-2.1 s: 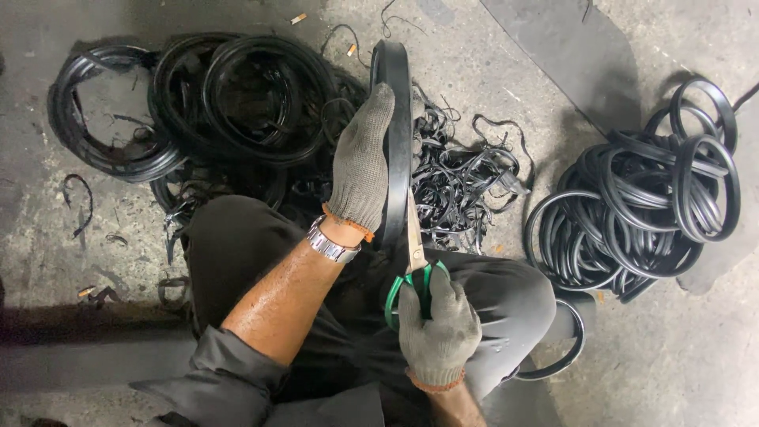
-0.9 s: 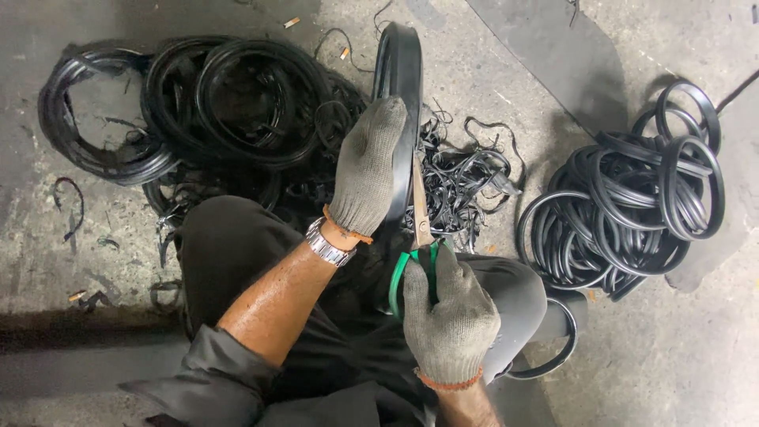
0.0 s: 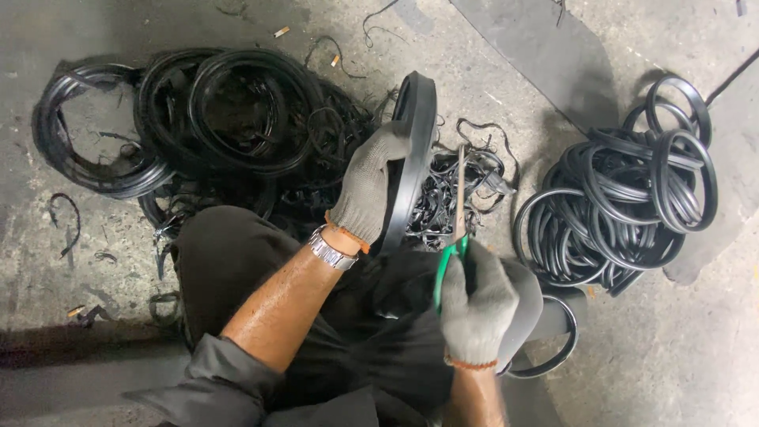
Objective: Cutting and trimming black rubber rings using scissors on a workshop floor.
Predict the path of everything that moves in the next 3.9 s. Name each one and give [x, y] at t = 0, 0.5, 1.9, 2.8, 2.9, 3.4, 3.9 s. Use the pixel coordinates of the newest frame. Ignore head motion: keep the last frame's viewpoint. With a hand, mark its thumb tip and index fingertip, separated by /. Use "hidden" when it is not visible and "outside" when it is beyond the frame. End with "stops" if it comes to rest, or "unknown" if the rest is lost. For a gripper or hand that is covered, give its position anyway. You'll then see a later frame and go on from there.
green-handled scissors: [459, 237] [413, 258] [474, 194] [410, 265] [407, 268] [405, 255] [411, 236]
smooth black rubber ring: [408, 164] [391, 150] [427, 164] [385, 144] [383, 148] [375, 145] [381, 126]
left hand: [400, 136]/[420, 132] [385, 115]/[396, 104] [425, 168]/[429, 152] [369, 94]/[412, 102] [364, 91]/[409, 100] [358, 90]/[396, 97] [374, 98]/[414, 101]
right hand: [453, 257]/[466, 239] [404, 281]/[431, 261] [452, 218]/[469, 198] [404, 290]/[429, 267] [400, 290]/[428, 268] [395, 276]/[425, 259] [399, 260]/[430, 242]

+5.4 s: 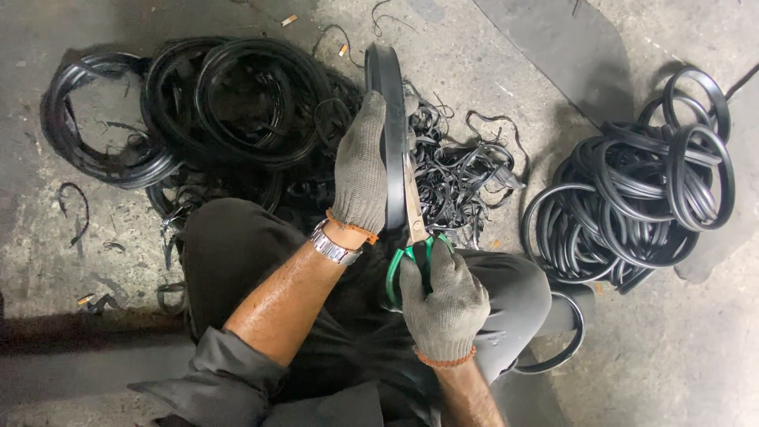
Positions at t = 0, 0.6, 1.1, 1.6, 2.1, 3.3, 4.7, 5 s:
green-handled scissors: [416, 234] [425, 249] [419, 246] [414, 237] [418, 214] [420, 252] [482, 218] [453, 247]
smooth black rubber ring: [389, 140] [389, 126] [391, 138] [388, 130] [390, 122] [384, 140] [418, 151] [412, 143]
left hand: [375, 100]/[401, 110] [376, 95]/[405, 106] [378, 110]/[393, 102] [374, 106]/[400, 113] [381, 111]/[404, 104] [377, 92]/[394, 95] [412, 141]/[421, 147] [417, 109]/[431, 139]
right hand: [406, 258]/[437, 239] [421, 275]/[438, 250] [409, 270]/[438, 252] [403, 263]/[431, 247] [409, 235]/[432, 227] [413, 278]/[438, 254] [476, 237]/[488, 223] [446, 267]/[459, 249]

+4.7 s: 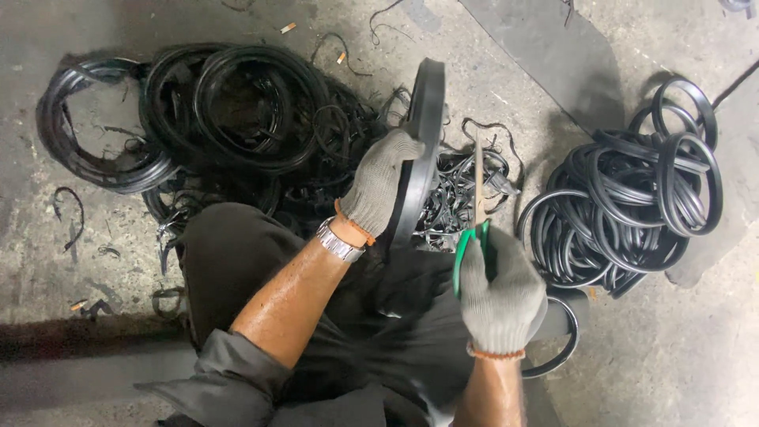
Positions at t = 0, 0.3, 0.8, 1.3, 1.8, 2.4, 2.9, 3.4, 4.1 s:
green-handled scissors: [479, 221] [450, 249] [418, 257] [420, 244] [446, 202] [455, 239] [415, 252] [431, 229] [463, 237]
smooth black rubber ring: [416, 154] [410, 147] [404, 145] [403, 139] [413, 136] [411, 154] [393, 147] [402, 149] [416, 160]
left hand: [410, 144]/[419, 151] [415, 113]/[428, 143] [400, 111]/[418, 122] [404, 139]/[405, 120] [417, 143]/[423, 140] [410, 122]/[431, 130] [385, 113]/[393, 102] [406, 136]/[411, 126] [407, 127]/[419, 129]
right hand: [474, 239]/[485, 225] [444, 269]/[457, 251] [409, 278]/[434, 260] [409, 263]/[435, 250] [437, 222]/[459, 219] [444, 262]/[462, 242] [405, 272]/[432, 256] [420, 250]/[444, 237] [452, 257]/[472, 240]

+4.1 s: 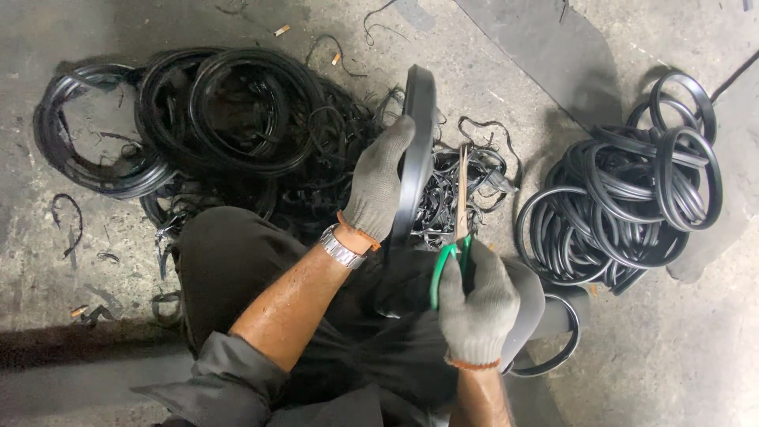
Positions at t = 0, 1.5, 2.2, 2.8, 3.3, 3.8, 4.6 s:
green-handled scissors: [460, 236] [437, 256] [418, 239] [423, 253] [421, 237] [441, 240] [535, 161]
smooth black rubber ring: [412, 160] [394, 143] [395, 145] [396, 144] [396, 145] [399, 143] [434, 141]
left hand: [401, 128]/[414, 129] [389, 116]/[397, 104] [387, 115]/[400, 106] [390, 122]/[398, 107] [397, 132]/[403, 117] [397, 134]/[405, 117] [285, 162]/[340, 187]
right hand: [449, 256]/[469, 239] [431, 281]/[448, 260] [407, 260]/[436, 246] [417, 275]/[437, 256] [410, 259]/[442, 240] [433, 264]/[454, 243] [532, 174]/[513, 164]

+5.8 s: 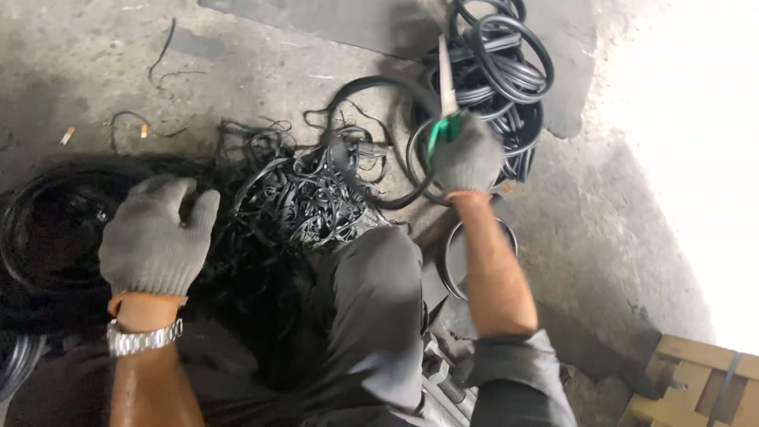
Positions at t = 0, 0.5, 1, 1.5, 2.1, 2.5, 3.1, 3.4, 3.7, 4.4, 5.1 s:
green-handled scissors: [448, 109] [494, 98] [314, 155] [235, 212] [228, 213] [216, 214] [249, 177] [224, 181] [227, 196] [265, 176] [206, 188]
black rubber ring with ragged edges: hidden hidden hidden [70, 364] [78, 356] outside outside [8, 245] [81, 219] [110, 233] [120, 212]
left hand: [215, 195]/[187, 184] [254, 210]/[232, 204] [120, 180]/[107, 188] [125, 310]/[123, 317] [153, 313]/[142, 330] outside outside/[32, 198] [83, 179]/[117, 178] [183, 181]/[189, 181] [184, 188]/[208, 197] [282, 221]/[266, 208]
right hand: [438, 117]/[459, 135] [493, 109]/[503, 112] [288, 174]/[309, 164] [236, 235]/[257, 215] [230, 239]/[249, 215] [213, 243]/[238, 219] [242, 209]/[257, 209] [199, 220]/[214, 207] [216, 213]/[240, 198] [238, 206]/[245, 178] [221, 196]/[226, 164]

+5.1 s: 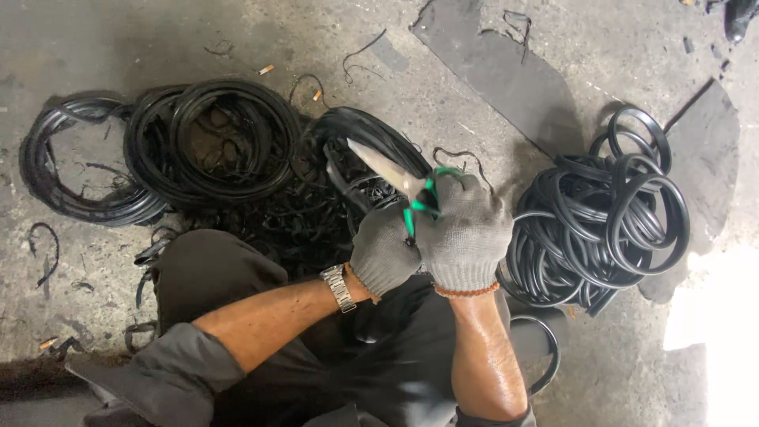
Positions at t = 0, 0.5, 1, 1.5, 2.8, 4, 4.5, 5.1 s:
green-handled scissors: [412, 187] [482, 178] [548, 198] [662, 306] [401, 201] [653, 186] [719, 235] [647, 203]
black rubber ring with ragged edges: [374, 178] [407, 181] [365, 159] [258, 113] [331, 134] [512, 169] [609, 194] [506, 173]
left hand: [435, 239]/[429, 222] [418, 207]/[420, 203] [342, 102]/[356, 114] [125, 36]/[175, 47] [291, 63]/[334, 84] [250, 97]/[260, 97] [387, 187]/[378, 156] [420, 238]/[419, 232]
right hand: [418, 198]/[438, 179] [456, 189]/[448, 186] [520, 215]/[509, 221] [617, 268]/[633, 266] [366, 224]/[384, 203] [588, 167]/[574, 151] [676, 236]/[697, 214] [609, 208]/[627, 192]

